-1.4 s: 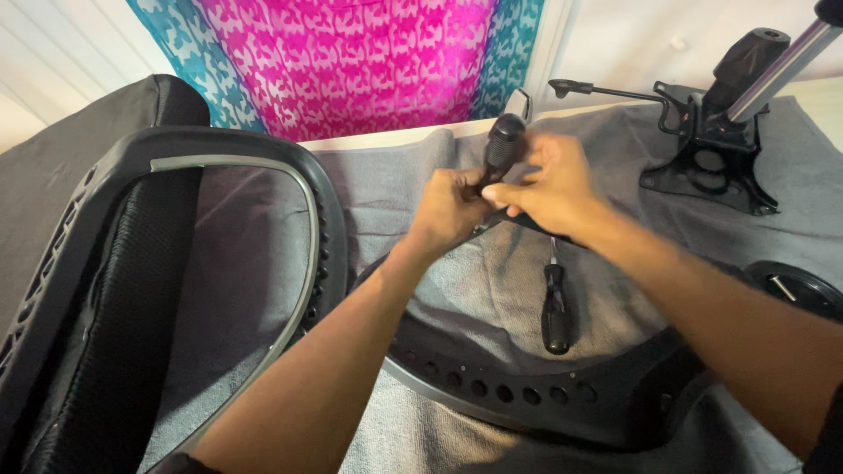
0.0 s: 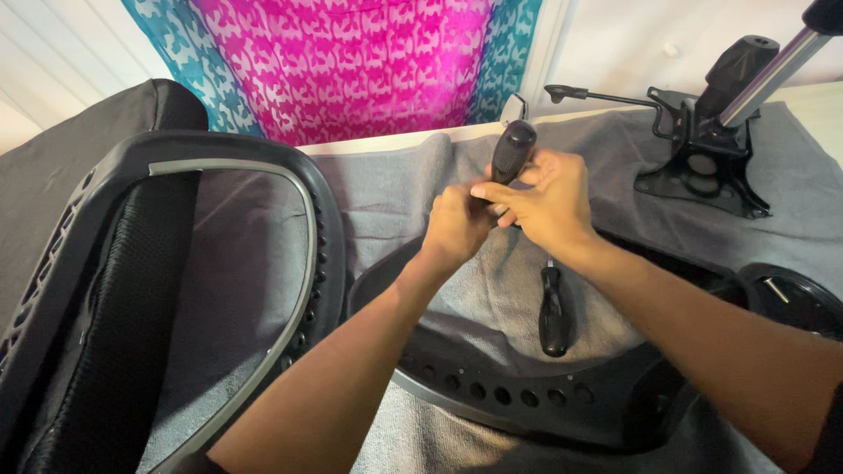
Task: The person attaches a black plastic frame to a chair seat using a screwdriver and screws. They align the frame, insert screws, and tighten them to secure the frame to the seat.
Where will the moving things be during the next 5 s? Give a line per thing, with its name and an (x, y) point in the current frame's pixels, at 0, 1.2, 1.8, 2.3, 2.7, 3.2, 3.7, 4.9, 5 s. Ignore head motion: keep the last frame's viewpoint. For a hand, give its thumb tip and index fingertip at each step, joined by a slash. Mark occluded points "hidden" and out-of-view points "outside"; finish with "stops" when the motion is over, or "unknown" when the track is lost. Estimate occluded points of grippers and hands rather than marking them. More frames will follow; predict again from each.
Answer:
black ribbed-handle Phillips screwdriver: (507, 163) (491, 171) (502, 175) (516, 177) (501, 163) (510, 175) (512, 172) (505, 158) (506, 158)
left hand: (499, 207)/(498, 191) (490, 201)/(483, 181) (498, 206)/(503, 197) (511, 211)/(522, 196) (499, 202)/(500, 192) (500, 213)/(505, 195) (504, 211)/(501, 196) (500, 199)/(503, 187) (503, 199)/(510, 180)
right hand: (477, 187)/(492, 169) (469, 196)/(483, 181) (477, 203)/(476, 184) (490, 206)/(487, 170) (485, 194)/(488, 172) (485, 201)/(507, 186) (487, 198)/(494, 176) (477, 185)/(513, 169) (478, 183)/(516, 169)

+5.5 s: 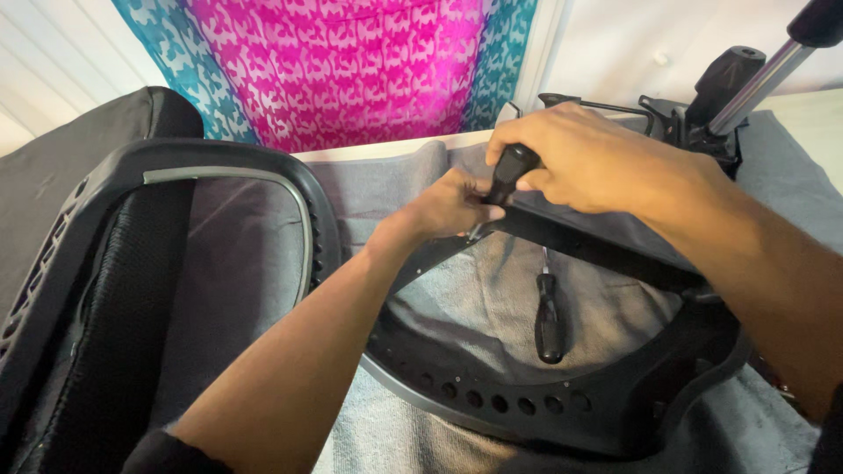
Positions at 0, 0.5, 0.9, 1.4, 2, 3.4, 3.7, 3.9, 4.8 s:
black ribbed-handle Phillips screwdriver: (504, 179) (492, 189) (498, 179) (492, 172) (492, 182) (490, 185) (485, 193) (495, 190) (507, 189)
right hand: (524, 192)/(503, 160) (481, 165)/(519, 178) (485, 209)/(473, 166) (478, 177)/(503, 154) (504, 199)/(477, 181) (474, 181)/(517, 180) (473, 179)/(517, 181) (476, 222)/(466, 181) (486, 222)/(471, 168)

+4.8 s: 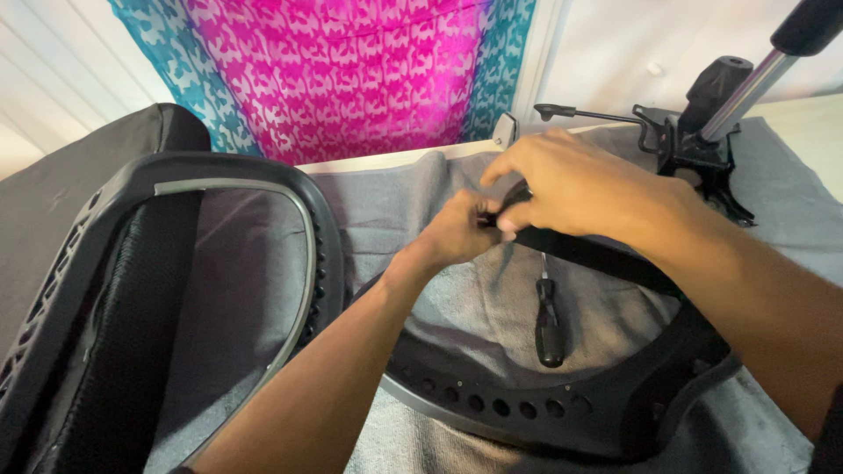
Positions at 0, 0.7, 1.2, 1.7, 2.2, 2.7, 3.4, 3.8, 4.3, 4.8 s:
black ribbed-handle Phillips screwdriver: (511, 199) (500, 189) (502, 196) (496, 202) (494, 201) (492, 202) (492, 195) (502, 188) (510, 174) (508, 180)
left hand: (511, 238)/(514, 230) (502, 227)/(512, 210) (507, 229)/(516, 214) (501, 230)/(505, 219) (498, 234)/(492, 226) (501, 227)/(504, 216) (500, 230)/(505, 220) (499, 229)/(499, 216) (498, 217)/(507, 191) (508, 221)/(505, 215)
right hand: (493, 231)/(476, 179) (482, 194)/(525, 193) (489, 229)/(483, 193) (476, 182)/(527, 212) (500, 219)/(478, 201) (480, 174)/(521, 178) (478, 204)/(510, 192) (487, 204)/(527, 214) (501, 190)/(517, 169) (487, 201)/(505, 156)

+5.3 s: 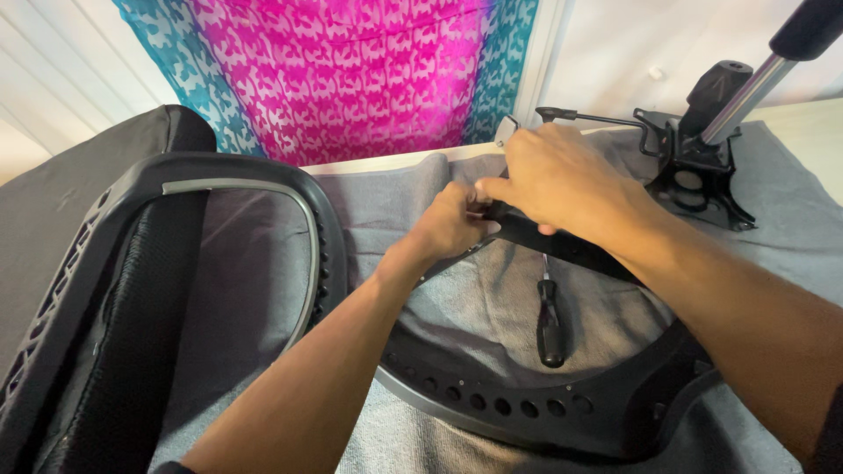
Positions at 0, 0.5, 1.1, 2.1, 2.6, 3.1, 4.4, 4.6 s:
black ribbed-handle Phillips screwdriver: (498, 195) (546, 201) (542, 239) (590, 274) (618, 270) (595, 277) (619, 233) (600, 254)
black flathead screwdriver: (549, 317) (549, 317) (549, 317) (549, 317) (549, 317) (549, 317) (569, 253) (548, 298)
black plastic armrest frame: (551, 369) (551, 369) (551, 369) (543, 377) (541, 354) (533, 354) (532, 350) (527, 351)
left hand: (494, 227)/(497, 212) (457, 230)/(466, 214) (478, 298)/(477, 282) (488, 448)/(484, 378) (453, 401)/(466, 342) (426, 363)/(448, 320) (498, 346)/(491, 324) (500, 329)/(491, 315)
right hand: (481, 185)/(531, 207) (530, 182)/(581, 194) (536, 213)/(546, 224) (570, 286)/(580, 287) (589, 283)/(605, 288) (578, 306)/(608, 315) (589, 274)/(619, 269) (585, 310)/(610, 290)

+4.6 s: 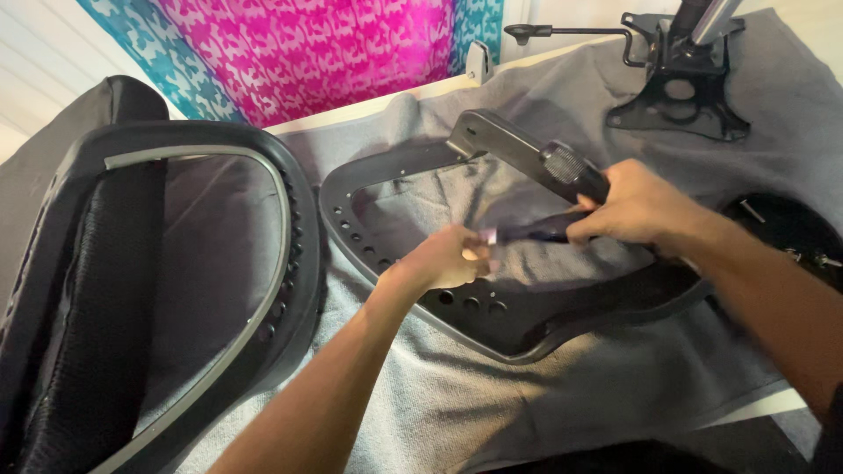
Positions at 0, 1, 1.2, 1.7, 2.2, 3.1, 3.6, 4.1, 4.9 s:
black ribbed-handle Phillips screwdriver: (589, 183) (423, 189) (409, 198) (374, 189) (298, 216) (330, 188) (156, 77) (237, 151) (102, 274)
black plastic armrest frame: (520, 290) (520, 281) (516, 276) (518, 270) (472, 220) (483, 172) (500, 173) (352, 210) (261, 276)
left hand: (492, 270)/(485, 257) (454, 208)/(444, 192) (442, 220)/(431, 201) (422, 186)/(395, 191) (347, 184)/(331, 210) (374, 187)/(356, 223) (188, 20)/(241, 60) (276, 132)/(326, 155) (166, 294)/(192, 245)
right hand: (575, 243)/(600, 219) (566, 180)/(578, 134) (569, 201)/(588, 198) (579, 182)/(605, 194) (559, 163)/(560, 189) (614, 75)/(622, 27) (568, 26)/outside (392, 37)/(352, 5) (407, 170)/(392, 147)

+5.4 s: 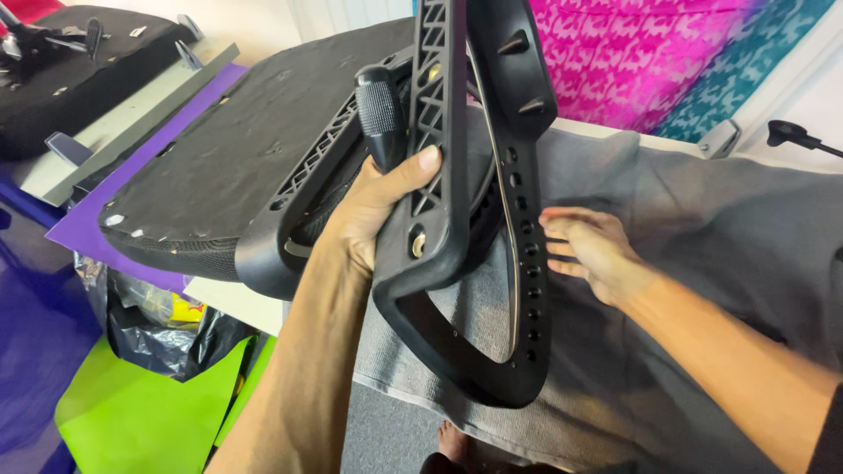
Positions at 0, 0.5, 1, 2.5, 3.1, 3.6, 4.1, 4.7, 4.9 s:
black ribbed-handle Phillips screwdriver: (383, 132) (343, 3) (284, 6) (352, 41) (391, 79) (320, 80) (249, 2) (333, 30) (404, 64)
black plastic armrest frame: (461, 211) (440, 138) (425, 98) (502, 98) (464, 124) (372, 139) (344, 112) (337, 126) (365, 144)
black chair seat with armrest: (270, 158) (259, 176) (271, 173) (448, 196) (632, 230) (626, 239) (621, 199) stops
left hand: (433, 156)/(444, 144) (389, 0)/(414, 10) outside outside outside/(376, 33) outside/(347, 23) outside/(294, 9) (372, 77)/(366, 64) (425, 108)/(411, 109)
right hand: (552, 225)/(545, 218) (516, 237)/(500, 244) (398, 184)/(389, 188) (618, 157)/(591, 155) outside outside (835, 113)/outside (484, 242)/(483, 216) (495, 239)/(495, 216)

